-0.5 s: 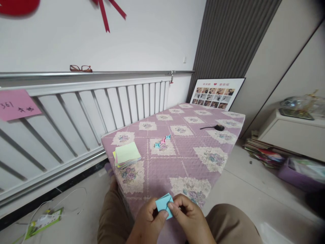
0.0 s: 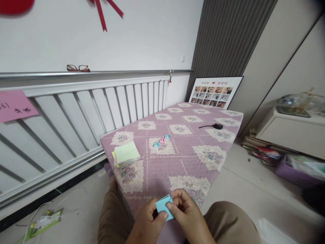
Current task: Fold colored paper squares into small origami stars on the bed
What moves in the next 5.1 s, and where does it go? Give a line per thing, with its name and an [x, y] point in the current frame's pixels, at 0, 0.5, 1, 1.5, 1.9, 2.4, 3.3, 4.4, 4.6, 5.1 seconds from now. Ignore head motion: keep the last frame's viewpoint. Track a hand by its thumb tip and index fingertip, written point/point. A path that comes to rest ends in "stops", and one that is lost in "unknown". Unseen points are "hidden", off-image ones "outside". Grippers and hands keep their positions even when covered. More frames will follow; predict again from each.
light blue folded paper: [165, 207] [166, 206] [164, 204] [166, 205] [166, 206] [165, 204] [162, 200] [164, 212] stops
left hand: [164, 213]/[166, 212] [167, 213]/[168, 216] [162, 209]/[161, 216] [162, 209]/[163, 208] [160, 204]/[158, 209] [159, 193]/[160, 200] [156, 193]/[156, 202] [164, 198]/[165, 200] [163, 198]/[164, 200] [162, 218]/[164, 213]
right hand: [167, 202]/[172, 205] [169, 196]/[173, 207] [168, 193]/[171, 204] [170, 194]/[172, 205] [171, 195]/[173, 207] [170, 195]/[171, 206] [168, 198]/[171, 210] [171, 216]/[163, 212] [171, 217]/[163, 212] [171, 219]/[164, 211]

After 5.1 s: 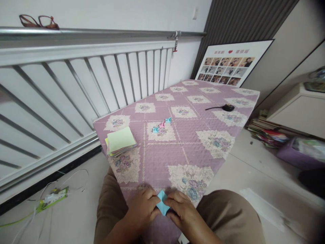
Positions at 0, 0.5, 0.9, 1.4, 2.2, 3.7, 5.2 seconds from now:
left hand: [160, 210]/[161, 204] [156, 204]/[158, 206] [156, 200]/[155, 204] [156, 197]/[154, 200] [154, 196]/[154, 197] [153, 208]/[158, 200] [157, 204]/[156, 201]
right hand: [169, 212]/[162, 205] [169, 205]/[163, 203] [168, 201]/[170, 205] [168, 198]/[171, 202] [168, 195]/[171, 199] [175, 211]/[167, 200] [171, 203]/[165, 198]

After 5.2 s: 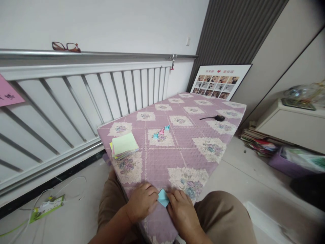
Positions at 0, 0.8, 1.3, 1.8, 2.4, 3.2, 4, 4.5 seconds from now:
left hand: [158, 202]/[158, 199] [158, 195]/[157, 200] [158, 195]/[156, 196] [160, 193]/[159, 192] [159, 193]/[161, 195] [160, 200]/[159, 199] [162, 210]/[165, 200] [161, 211]/[162, 200]
right hand: [171, 202]/[165, 197] [169, 196]/[171, 204] [171, 197]/[171, 199] [171, 196]/[170, 195] [170, 196]/[168, 197] [170, 199]/[170, 204] [176, 203]/[170, 197] [167, 216]/[161, 200]

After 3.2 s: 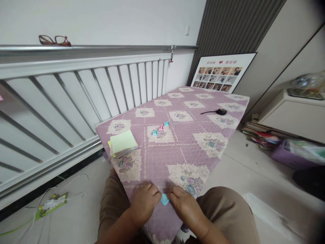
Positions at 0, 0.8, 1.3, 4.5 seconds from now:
left hand: [160, 198]/[159, 197] [161, 208]/[164, 197] [161, 209]/[162, 198] [165, 178]/[167, 173]
right hand: [170, 197]/[170, 201] [176, 201]/[170, 195] [167, 214]/[160, 198] unknown

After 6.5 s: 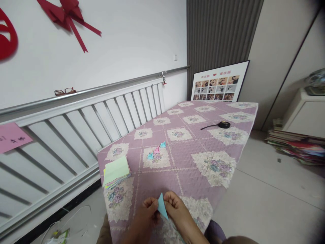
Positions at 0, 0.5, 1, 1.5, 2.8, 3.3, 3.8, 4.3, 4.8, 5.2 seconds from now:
light blue folded paper: [162, 206] [158, 208] [159, 208] [159, 213] [159, 205] [162, 206] [162, 205] [164, 204] [165, 205] [163, 210]
left hand: [159, 200]/[158, 207] [156, 199]/[156, 206] [159, 201]/[160, 200] [160, 212]/[155, 213] [161, 208]/[162, 207] [164, 209]/[164, 213] [166, 209]/[166, 213] [167, 209]/[167, 213] [166, 209]/[165, 216] [160, 202]/[159, 205]
right hand: [161, 199]/[164, 202] [161, 206]/[159, 212] [160, 213]/[158, 215] [161, 214]/[163, 218] [161, 202]/[165, 209] [162, 199]/[165, 199] [163, 197]/[167, 207] [165, 195]/[168, 205] [166, 194]/[170, 205] [163, 199]/[167, 208]

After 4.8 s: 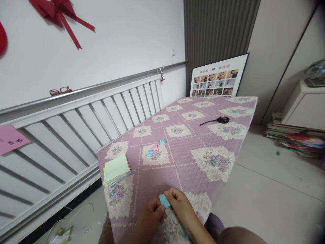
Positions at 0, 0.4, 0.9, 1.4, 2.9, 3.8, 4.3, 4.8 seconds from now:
light blue folded paper: [164, 201] [162, 205] [161, 203] [161, 207] stops
left hand: [165, 205]/[164, 212] [159, 198]/[158, 201] [158, 200]/[158, 201] [156, 206]/[159, 206] [154, 204]/[158, 204] [156, 209]/[157, 211] [155, 214]/[161, 209] [153, 217]/[160, 208]
right hand: [164, 190]/[169, 201] [162, 195]/[166, 204] [166, 200]/[168, 207] [167, 205]/[165, 205] [164, 204]/[162, 206] [162, 209]/[161, 214] [166, 208]/[163, 209] [166, 206]/[168, 193]

